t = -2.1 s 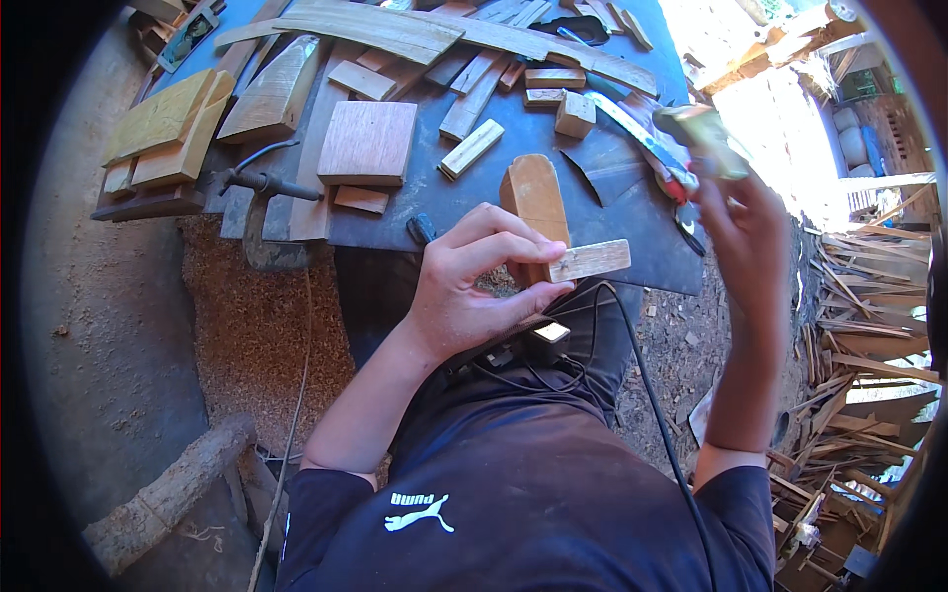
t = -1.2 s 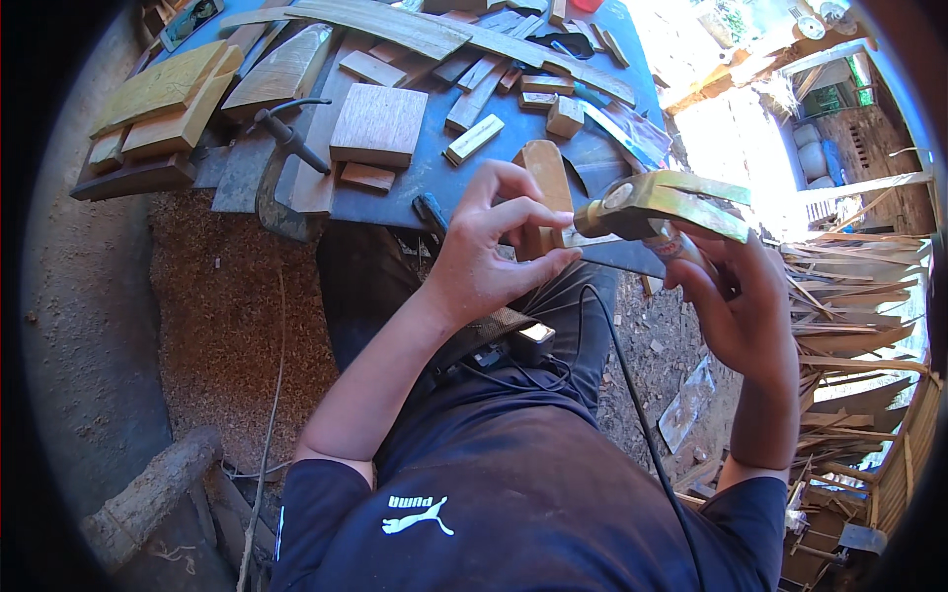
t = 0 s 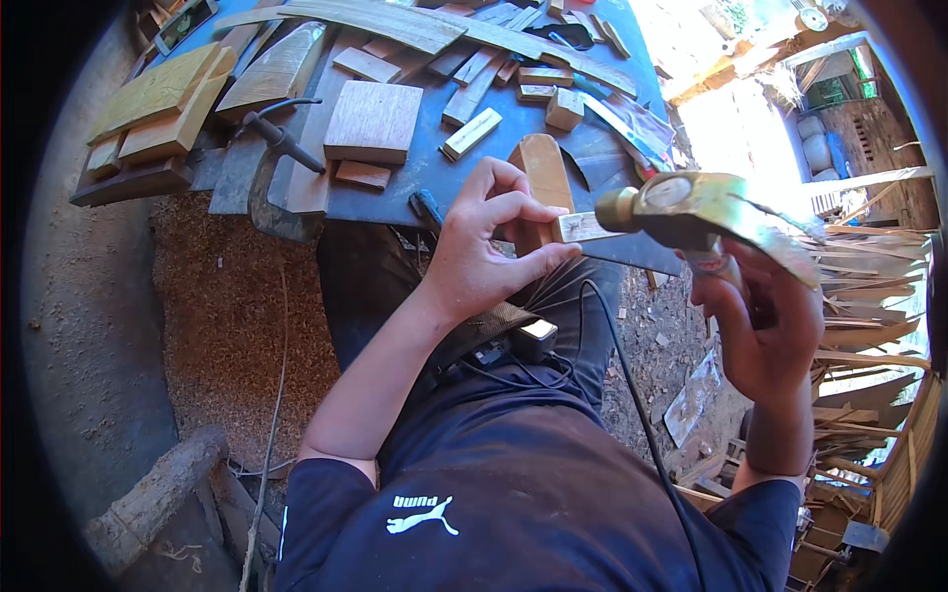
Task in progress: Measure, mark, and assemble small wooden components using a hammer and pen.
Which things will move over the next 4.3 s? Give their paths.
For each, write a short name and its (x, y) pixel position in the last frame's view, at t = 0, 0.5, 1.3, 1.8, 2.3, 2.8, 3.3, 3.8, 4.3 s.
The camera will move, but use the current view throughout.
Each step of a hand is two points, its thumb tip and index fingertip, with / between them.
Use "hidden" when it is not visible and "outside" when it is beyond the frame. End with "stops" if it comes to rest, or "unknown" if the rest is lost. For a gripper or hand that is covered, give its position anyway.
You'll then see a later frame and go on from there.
claw hammer with wooden handle: (708, 240) (661, 236) (676, 237) (701, 223) (692, 239) (705, 209) (667, 229) (707, 235) (708, 242)
rounded wooden block with attached legs: (541, 189) (537, 195) (540, 193) (548, 193) (546, 195) (550, 187) (533, 155) (525, 162) (522, 155)
left hand: (573, 258)/(556, 222) (564, 264)/(551, 231) (566, 267)/(555, 230) (570, 265)/(560, 230) (570, 271)/(561, 235) (563, 244)/(554, 211) (577, 126)/(541, 119) (575, 164)/(554, 147) (491, 225)/(457, 171)
right hand: (694, 284)/(703, 238) (659, 277)/(660, 229) (674, 283)/(680, 227) (695, 287)/(705, 252) (684, 288)/(690, 240) (699, 241)/(712, 208) (623, 210)/(628, 191) (625, 200)/(636, 182) (620, 206)/(624, 194)

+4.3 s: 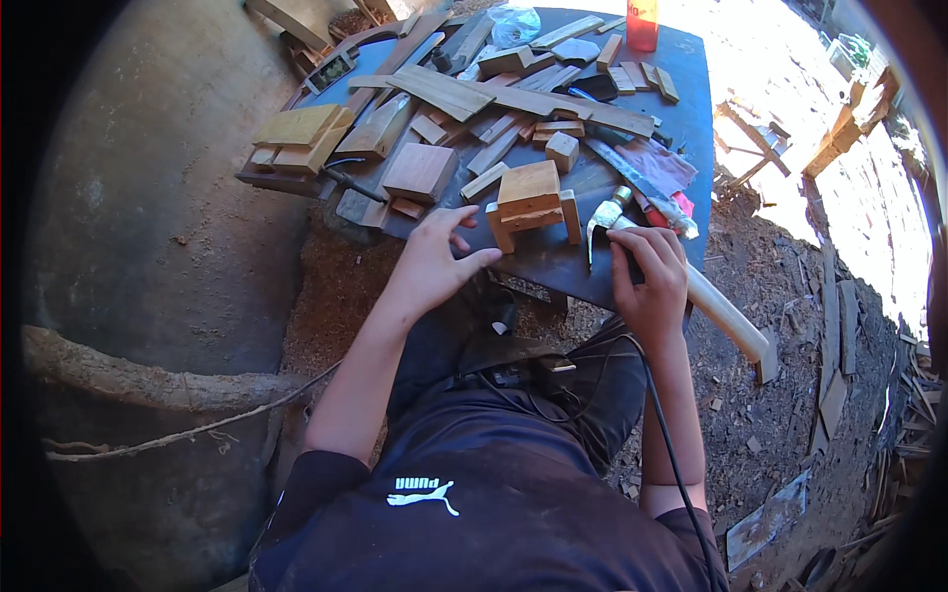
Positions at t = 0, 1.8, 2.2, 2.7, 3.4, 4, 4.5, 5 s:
claw hammer with wooden handle: (690, 286) (664, 265) stops
rounded wooden block with attached legs: (530, 200) (518, 210) (503, 231) (337, 184) (440, 211) (496, 207) (502, 204) (505, 196)
short pale wooden stick: (484, 181) (484, 181) (484, 181) (480, 189) (513, 231) (533, 228) (530, 226) (533, 217)
left hand: (492, 255)/(476, 212) (506, 274)/(465, 167) (498, 270)/(494, 179) (342, 187)/(312, 160) (446, 246)/(438, 160) (496, 238)/(501, 162) (510, 238)/(512, 167) (528, 236)/(510, 156)
right hand: (616, 248)/(616, 235) (564, 233)/(543, 162) (554, 236)/(533, 164) (500, 197)/(483, 183) (526, 258)/(532, 225) (540, 252)/(553, 226) (537, 249)/(550, 227) (540, 238)/(555, 224)

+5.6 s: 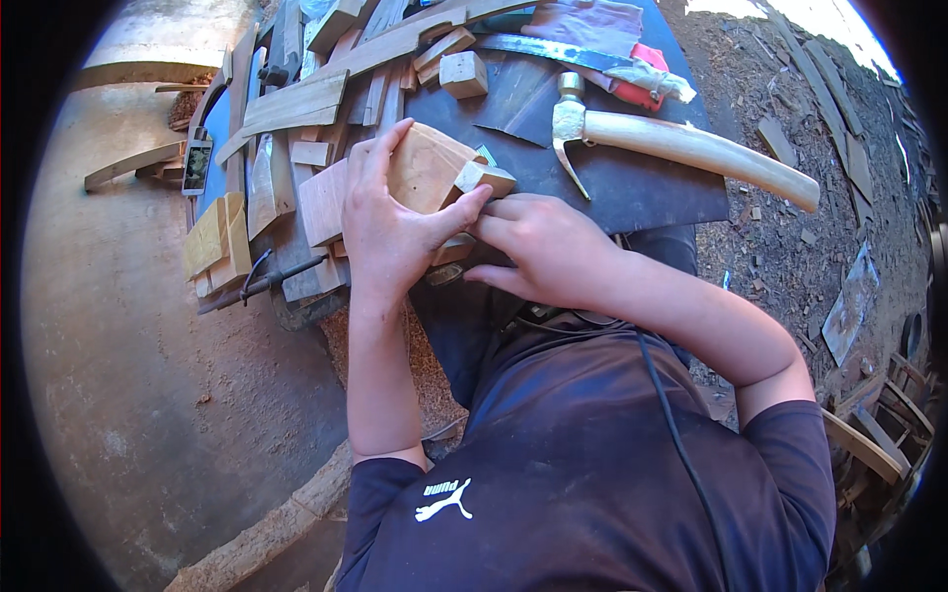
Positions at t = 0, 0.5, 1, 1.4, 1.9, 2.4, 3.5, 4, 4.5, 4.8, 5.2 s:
rounded wooden block with attached legs: (428, 170) (432, 174) (435, 172) (437, 165) (445, 164) (446, 189) (459, 188) (480, 170) (444, 182) (457, 164) (430, 184)
short pale wooden stick: (483, 179) (488, 183) (491, 183) (491, 173) (497, 179) (512, 189) (525, 188) (537, 175) (508, 188) (503, 186) (481, 131)
left hand: (483, 195)/(407, 126) (490, 199)/(410, 129) (486, 200)/(416, 128) (496, 191)/(413, 124) (497, 196)/(422, 118) (349, 180)/(378, 139) (382, 184)/(419, 145) (364, 196)/(381, 161) (456, 212)/(397, 129) (478, 209)/(414, 111) (454, 184)/(404, 134)
right hand: (480, 272)/(483, 239) (474, 264)/(471, 245) (457, 279)/(466, 244) (453, 277)/(460, 246) (524, 179)/(495, 125) (520, 205)/(436, 125) (537, 210)/(445, 121) (554, 199)/(460, 99) (521, 211)/(434, 104) (520, 215)/(432, 102) (501, 156)/(457, 113)

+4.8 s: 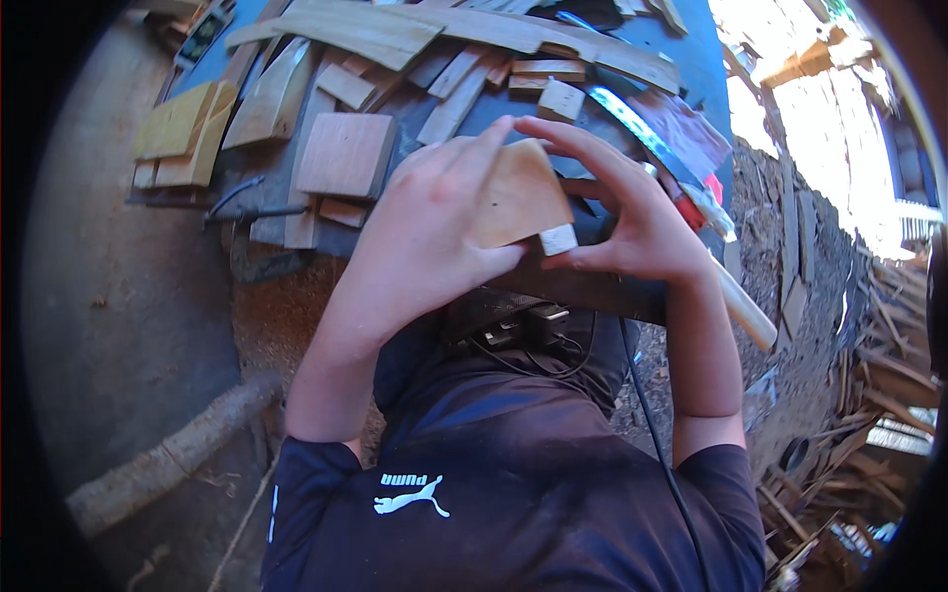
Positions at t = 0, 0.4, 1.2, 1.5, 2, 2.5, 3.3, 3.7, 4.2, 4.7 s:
rounded wooden block with attached legs: (518, 192) (492, 202) (506, 207) (502, 201) (499, 202) (499, 210) (478, 219) (482, 224) (461, 275) (508, 253)
short pale wooden stick: (558, 240) (614, 185) (611, 198) (616, 198) (621, 195) (615, 197) (663, 135) (629, 146) (650, 89) (561, 117)
long curved wooden slat: (590, 47) (590, 47) (590, 47) (590, 47) (590, 47) (590, 47) (590, 47) (590, 47) (590, 47) (529, 38)
left hand: (510, 243)/(505, 117) (536, 224)/(474, 130) (546, 221)/(519, 134) (538, 216)/(521, 133) (535, 204)/(519, 135) (546, 232)/(522, 140) (522, 248)/(482, 149) (520, 212)/(482, 150) (485, 263)/(481, 210) (522, 237)/(515, 199)
right hand: (551, 268)/(533, 122) (585, 220)/(569, 155) (572, 229)/(569, 180) (571, 226)/(566, 176) (569, 216)/(568, 171) (571, 219)/(564, 177) (618, 140)/(617, 120) (597, 193)/(605, 175) (640, 132)/(644, 119) (632, 56)/(627, 49)

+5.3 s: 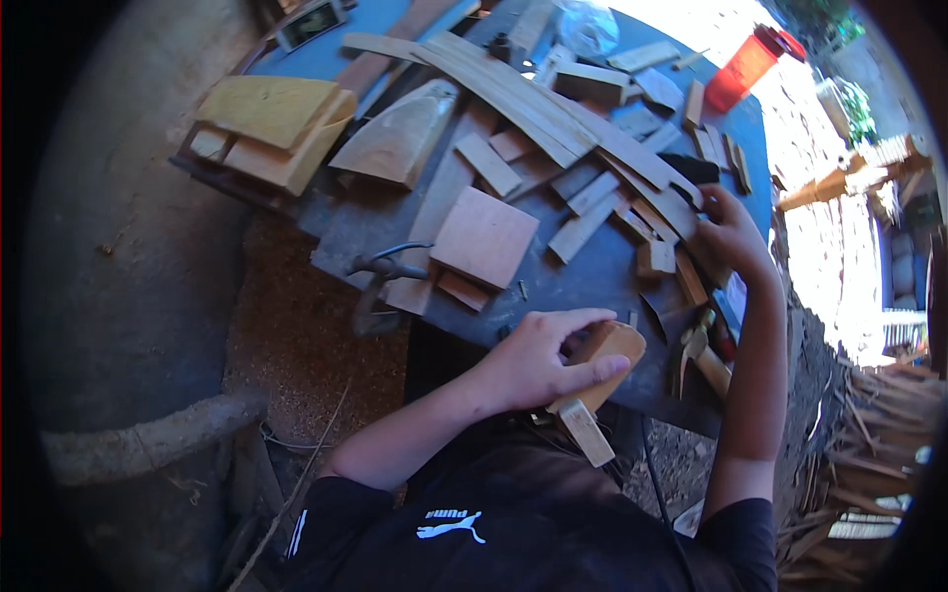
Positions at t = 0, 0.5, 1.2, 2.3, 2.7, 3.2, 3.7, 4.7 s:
rounded wooden block with attached legs: (597, 369) (583, 378) (576, 390) (581, 391) stops
blue ballpoint pen: hidden hidden (748, 369) (681, 420) (681, 421) (682, 417) (687, 410) (688, 409)
long curved wooden slat: (659, 200) (662, 233) stops
left hand: (621, 368)/(604, 319) (610, 378)/(593, 324) (596, 404)/(601, 341) unknown
right hand: (701, 229)/(694, 193) (693, 241)/(692, 203) (723, 350)/(726, 358) (639, 410)/(648, 404) (638, 411)/(647, 404) (641, 405)/(649, 400) (649, 398)/(656, 395) (644, 397)/(654, 388)

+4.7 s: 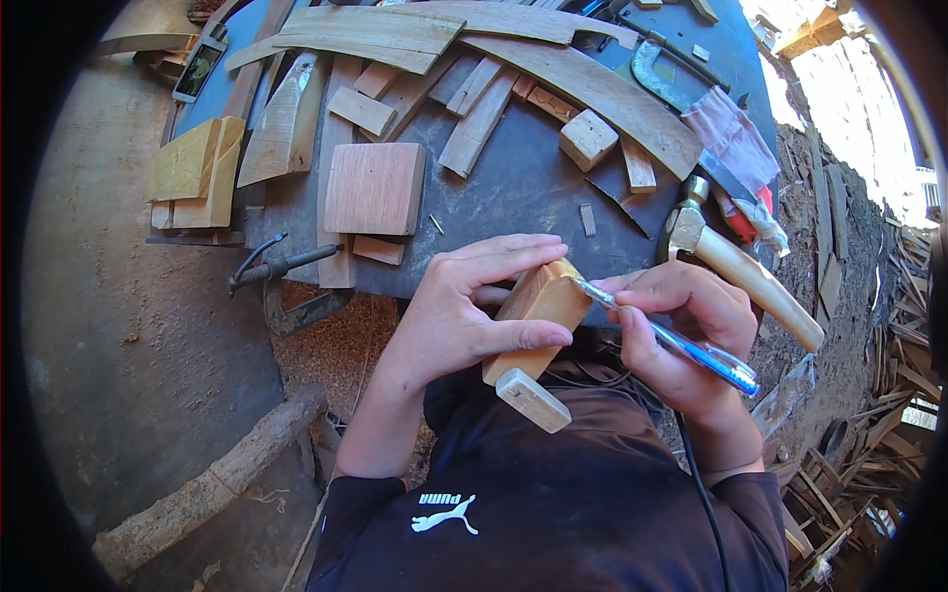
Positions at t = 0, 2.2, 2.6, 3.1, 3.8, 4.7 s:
rounded wooden block with attached legs: (536, 320) (533, 317) (535, 317) (534, 316) (536, 313) (524, 293)
blue ballpoint pen: (667, 337) (651, 351) (651, 344) (641, 379) (671, 219) (658, 210)
left hand: (564, 340)/(560, 251) (558, 337)/(556, 247) (558, 336)/(557, 250) (556, 334)/(554, 246) (558, 324)/(555, 241) (553, 288)/(547, 225)
right hand: (612, 319)/(623, 305) (610, 326)/(618, 320) (614, 318)/(623, 312) (604, 342)/(613, 344) (641, 195)/(646, 181) (636, 194)/(640, 183)

